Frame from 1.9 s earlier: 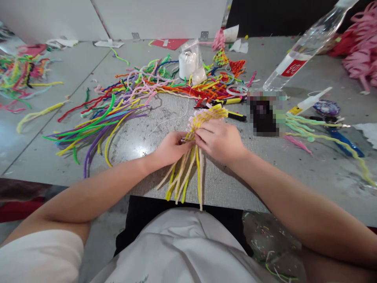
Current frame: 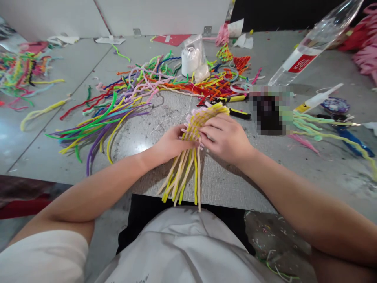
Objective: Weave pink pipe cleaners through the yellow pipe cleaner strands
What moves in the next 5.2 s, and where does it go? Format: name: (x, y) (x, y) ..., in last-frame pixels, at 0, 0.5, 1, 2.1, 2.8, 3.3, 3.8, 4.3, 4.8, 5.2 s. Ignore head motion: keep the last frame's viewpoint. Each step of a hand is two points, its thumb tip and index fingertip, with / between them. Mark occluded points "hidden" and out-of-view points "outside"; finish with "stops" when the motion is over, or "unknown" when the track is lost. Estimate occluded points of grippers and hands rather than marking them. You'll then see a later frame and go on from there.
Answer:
woven yellow and pink pipe cleaner piece: (193, 138) (191, 133) (190, 135) (188, 134) (201, 134) (200, 137) (203, 135) (205, 137) (204, 137) (199, 133)
left hand: (202, 146)/(195, 136) (199, 138)/(197, 132) (200, 141)/(197, 138) (198, 135)/(195, 136) (196, 134)/(191, 137) (195, 132)/(192, 136) (196, 138)/(191, 142) (193, 136)/(189, 141) (196, 133)/(188, 137) (197, 130)/(190, 134)
right hand: (201, 132)/(200, 139) (193, 139)/(198, 139) (196, 136)/(200, 142) (199, 136)/(199, 144) (197, 132)/(196, 128) (193, 138)/(192, 132) (201, 126)/(202, 126) (191, 143)/(200, 125) (190, 140)/(200, 123) (198, 136)/(202, 123)

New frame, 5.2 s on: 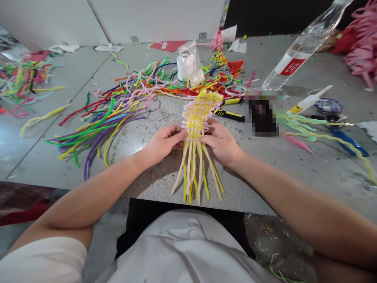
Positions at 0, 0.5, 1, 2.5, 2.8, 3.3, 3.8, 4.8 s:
woven yellow and pink pipe cleaner piece: (194, 136) (190, 138) (184, 137) (190, 142) (188, 143) (191, 150) stops
left hand: (191, 133)/(186, 137) (194, 143)/(191, 135) (196, 142)/(191, 138) (195, 146)/(185, 153) (185, 144)/(178, 145) (188, 153)/(184, 152) (188, 154)/(184, 153) (191, 155)/(185, 152)
right hand: (193, 139)/(196, 126) (191, 142)/(199, 131) (191, 140)/(197, 128) (194, 141)/(192, 147) (194, 147)/(193, 151) (192, 151)/(194, 153) (194, 149)/(195, 154) (196, 147)/(199, 151)

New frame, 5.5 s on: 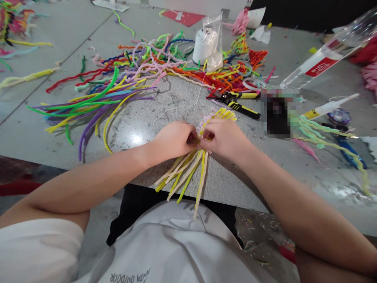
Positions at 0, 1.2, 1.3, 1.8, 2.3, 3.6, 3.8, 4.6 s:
left hand: (198, 146)/(194, 142) (199, 149)/(201, 147) (200, 148)/(201, 145) (199, 148)/(200, 148) (204, 152)/(200, 146) (205, 144)/(202, 141) (207, 150)/(202, 141) (204, 147)/(201, 145)
right hand: (203, 141)/(206, 142) (208, 146)/(209, 146) (208, 146)/(210, 148) (207, 145)/(211, 149) (209, 143)/(209, 145) (212, 144)/(211, 148) (211, 147)/(213, 151) (209, 144)/(208, 150)

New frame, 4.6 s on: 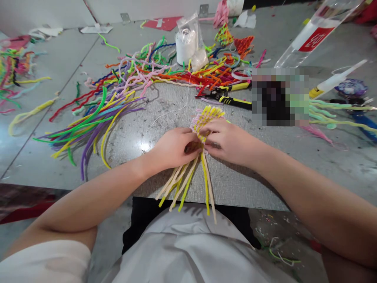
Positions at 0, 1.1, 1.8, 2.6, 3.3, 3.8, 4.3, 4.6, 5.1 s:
woven yellow and pink pipe cleaner piece: (201, 142) (197, 144) (194, 145) (195, 143) (195, 142) (196, 143) (192, 141) (194, 143) (197, 146)
left hand: (200, 149)/(197, 147) (185, 152)/(189, 151) (187, 147)/(191, 147) (190, 146)/(193, 148) (187, 145)/(190, 148) (188, 148)/(190, 149) (180, 143)/(185, 143) (186, 148)/(187, 150) (190, 149)/(190, 149)
right hand: (204, 145)/(205, 150) (205, 150)/(206, 155) (198, 149)/(200, 151) (200, 146)/(199, 151) (202, 146)/(204, 152) (200, 147)/(206, 153) (197, 145)/(200, 150) (199, 147)/(201, 153) (194, 151)/(194, 153)

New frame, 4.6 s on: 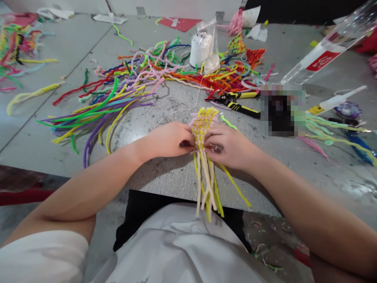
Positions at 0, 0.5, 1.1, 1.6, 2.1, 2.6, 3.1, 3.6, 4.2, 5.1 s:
woven yellow and pink pipe cleaner piece: (200, 144) (203, 147) (202, 147) (203, 147) (204, 147) (203, 147) (204, 148) (203, 147) (202, 141) (204, 136)
left hand: (191, 148)/(193, 150) (196, 150)/(196, 150) (196, 150)/(195, 150) (195, 150)/(194, 152) (200, 152)/(197, 151) (199, 151)/(196, 152) (202, 156)/(197, 147) (200, 148)/(190, 140) (207, 138)/(196, 119) (212, 140)/(208, 131)
right hand: (205, 148)/(206, 155) (199, 151)/(199, 153) (198, 149)/(201, 155) (199, 149)/(200, 154) (208, 149)/(209, 154) (207, 148)/(209, 153) (206, 150)/(206, 150) (206, 148)/(210, 141) (204, 142)/(220, 116) (200, 146)/(203, 134)

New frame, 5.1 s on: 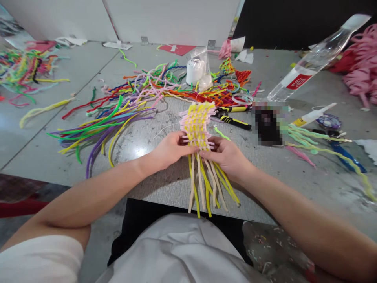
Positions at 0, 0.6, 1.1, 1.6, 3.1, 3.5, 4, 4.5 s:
woven yellow and pink pipe cleaner piece: (199, 147) (197, 148) (196, 146) (197, 149) (190, 143) (193, 145) (189, 139) (187, 137)
left hand: (206, 151)/(202, 142) (205, 145)/(204, 143) (200, 144)/(200, 140) (198, 149)/(200, 147) (200, 142)/(199, 140) (204, 147)/(199, 143) (200, 139)/(196, 136) (200, 139)/(195, 135)
right hand: (194, 156)/(198, 145) (191, 157)/(197, 144) (196, 152)/(201, 147) (194, 159)/(196, 150) (194, 151)/(203, 156) (192, 154)/(196, 155) (195, 145)/(203, 150) (192, 151)/(199, 157)

